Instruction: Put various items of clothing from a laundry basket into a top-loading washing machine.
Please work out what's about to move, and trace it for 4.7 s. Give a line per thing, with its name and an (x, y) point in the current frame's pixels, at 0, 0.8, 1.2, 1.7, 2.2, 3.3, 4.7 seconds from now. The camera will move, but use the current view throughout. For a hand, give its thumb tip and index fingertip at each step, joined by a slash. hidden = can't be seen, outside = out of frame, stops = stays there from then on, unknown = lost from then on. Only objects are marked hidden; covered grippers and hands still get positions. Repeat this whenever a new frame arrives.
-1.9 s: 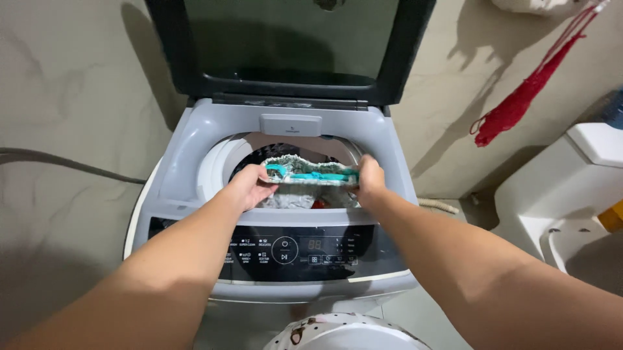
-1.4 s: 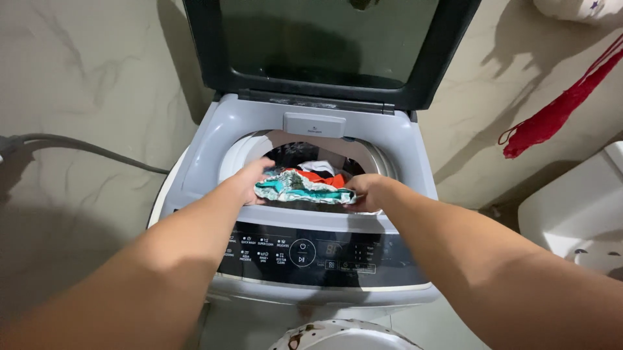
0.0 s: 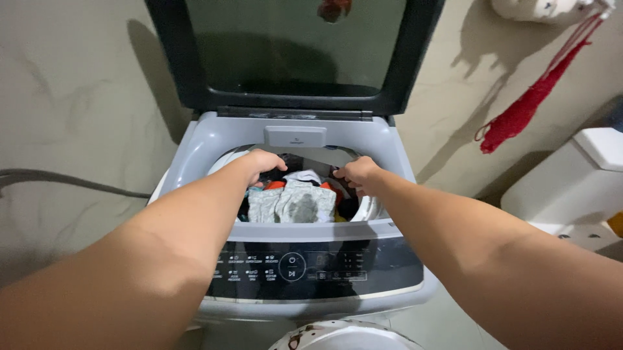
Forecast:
left hand: (285, 168)/(277, 165) (353, 142)/(347, 141) (435, 152)/(434, 149) (522, 177)/(515, 176) outside outside outside
right hand: (334, 173)/(342, 175) (410, 172)/(411, 169) (474, 189)/(474, 189) (560, 223)/(566, 222) outside outside outside

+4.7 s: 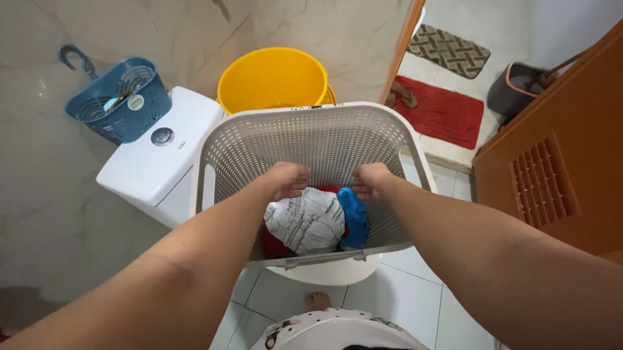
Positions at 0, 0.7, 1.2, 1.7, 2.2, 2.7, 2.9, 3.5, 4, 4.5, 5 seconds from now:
blue garment with yellow-green trim: (353, 218) (353, 218) (353, 218) (353, 218) (353, 218) (348, 234) (340, 244) (314, 225) (308, 188) (320, 155) (325, 183)
left hand: (308, 170)/(309, 172) (300, 177)/(299, 180) (294, 183)/(293, 187) (292, 184)/(295, 189) (291, 187)/(292, 194) (291, 203)/(294, 207) (298, 215)/(300, 212) (293, 193)/(297, 202) (294, 149)/(304, 158) (309, 136)/(313, 143) (285, 152)/(333, 177)
right hand: (354, 172)/(354, 178) (345, 194)/(353, 196) (338, 202)/(351, 205) (338, 204)/(354, 205) (333, 210)/(349, 215) (341, 208)/(338, 210) (323, 196)/(317, 200) (307, 182)/(304, 183) (286, 178)/(288, 193) (349, 150)/(337, 155) (355, 174)/(331, 180)

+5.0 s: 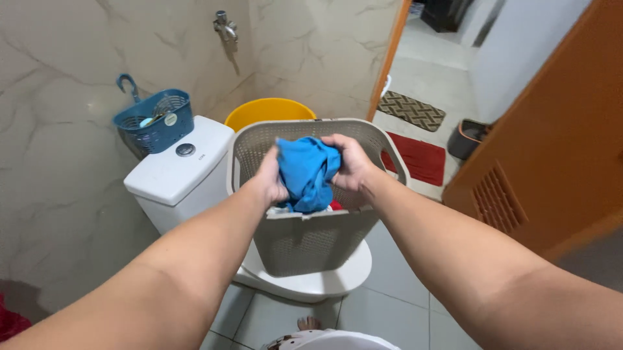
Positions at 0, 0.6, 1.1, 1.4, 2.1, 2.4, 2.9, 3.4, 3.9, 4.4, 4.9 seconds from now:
blue garment with yellow-green trim: (308, 173) (316, 182) (266, 200) (217, 236) (113, 297) (81, 337) outside outside outside hidden hidden
left hand: (283, 139)/(313, 156) (323, 151)/(311, 128) (252, 147)/(254, 142) (181, 185)/(162, 160) (8, 298)/(3, 295) outside outside outside outside unknown
right hand: (324, 137)/(312, 146) (347, 116)/(317, 135) (270, 146)/(258, 155) (230, 197)/(229, 197) (157, 209)/(146, 218) (120, 237)/(103, 243) outside outside outside unknown

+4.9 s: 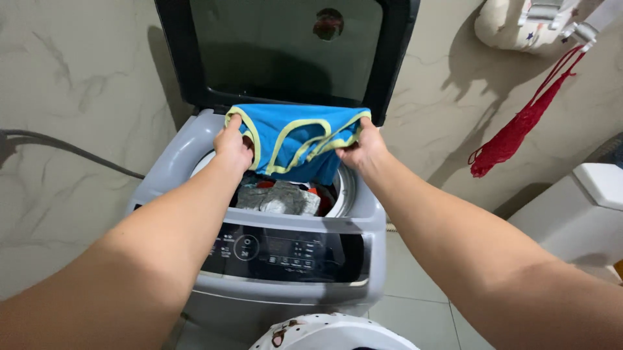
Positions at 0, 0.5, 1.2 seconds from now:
blue garment with yellow-green trim: (296, 142) (293, 167) (297, 185)
left hand: (237, 113)/(239, 113) (248, 143)/(265, 148) (258, 161)/(267, 166)
right hand: (365, 114)/(346, 117) (354, 147)/(331, 154) (349, 167)/(327, 173)

